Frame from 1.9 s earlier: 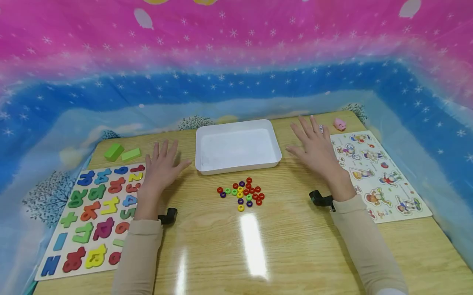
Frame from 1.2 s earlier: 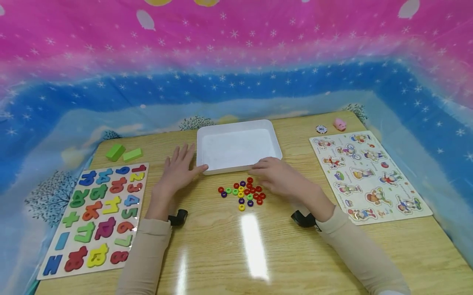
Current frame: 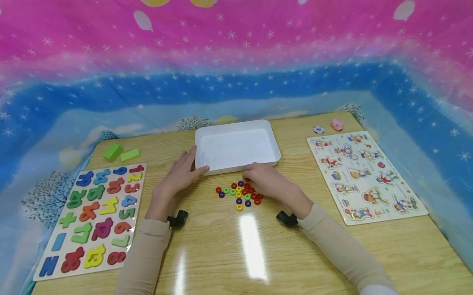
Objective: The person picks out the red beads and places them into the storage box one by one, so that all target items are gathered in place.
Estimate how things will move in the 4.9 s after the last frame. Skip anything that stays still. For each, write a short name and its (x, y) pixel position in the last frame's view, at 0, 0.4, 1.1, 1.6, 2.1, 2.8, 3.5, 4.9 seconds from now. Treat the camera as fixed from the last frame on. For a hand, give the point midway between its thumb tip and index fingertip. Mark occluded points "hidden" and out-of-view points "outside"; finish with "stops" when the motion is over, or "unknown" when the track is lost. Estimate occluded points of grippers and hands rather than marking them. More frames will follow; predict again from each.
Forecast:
red ring bead: (247, 179) (248, 169) (245, 151) (243, 154) stops
red ring bead: (257, 189) (257, 189) (257, 189) (257, 189) (257, 189) (257, 189) (262, 190) (253, 156)
right hand: (248, 182) (248, 172) (245, 153) (244, 153) (249, 171) (256, 191) (263, 190) (255, 153)

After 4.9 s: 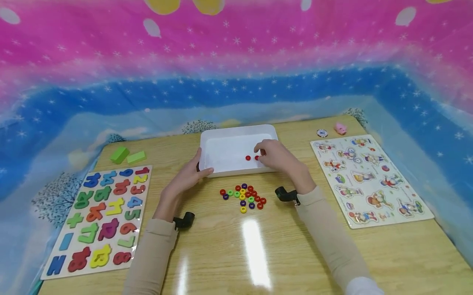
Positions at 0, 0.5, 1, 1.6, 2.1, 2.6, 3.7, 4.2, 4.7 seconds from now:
red ring bead: (251, 188) (251, 188) (250, 186) (244, 166) (244, 159) stops
red ring bead: (248, 194) (248, 194) (248, 194) (248, 194) (248, 194) (248, 194) (247, 188) (251, 161) (251, 161)
right hand: (258, 155) (252, 183) (251, 188) (245, 169) (247, 162) (250, 158) (249, 190) (251, 163) (251, 159)

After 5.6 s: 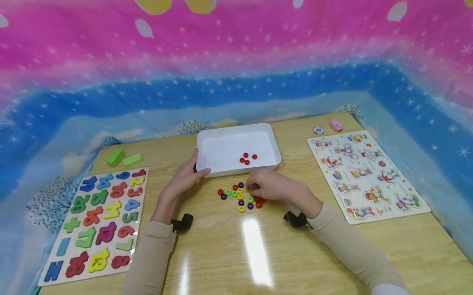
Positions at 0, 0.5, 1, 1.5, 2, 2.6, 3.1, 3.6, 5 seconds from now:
red ring bead: (253, 193) (252, 189) (251, 160) stops
red ring bead: (262, 200) (262, 200) (262, 200) (262, 200) (262, 200) (262, 199) (262, 186) (265, 157) hidden
right hand: (250, 191) (251, 193) (249, 165) (253, 161) (254, 162) (261, 197) (261, 190) (262, 161) (253, 193)

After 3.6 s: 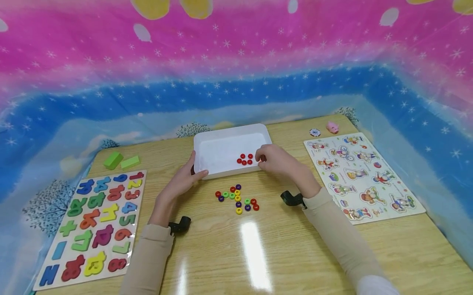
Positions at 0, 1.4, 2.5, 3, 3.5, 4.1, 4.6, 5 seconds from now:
red ring bead: (253, 202) (253, 200) (256, 158) stops
red ring bead: (256, 207) (256, 207) (256, 207) (256, 207) (256, 207) (255, 206) (254, 199) (257, 163)
right hand: (259, 162) (251, 195) (254, 161) (255, 157) (254, 176) (255, 207) (256, 200) (256, 167)

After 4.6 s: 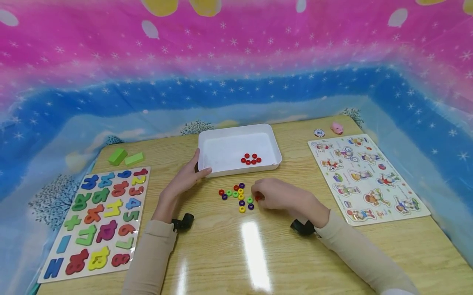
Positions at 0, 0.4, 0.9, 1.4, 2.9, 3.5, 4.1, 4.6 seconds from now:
red ring bead: (258, 198) (261, 162) (260, 153) stops
red ring bead: (236, 188) (236, 188) (236, 188) (236, 188) (235, 186) (235, 162) stops
right hand: (259, 199) (260, 166) (261, 154) (258, 153) (237, 188) (236, 165) (241, 161) (227, 177)

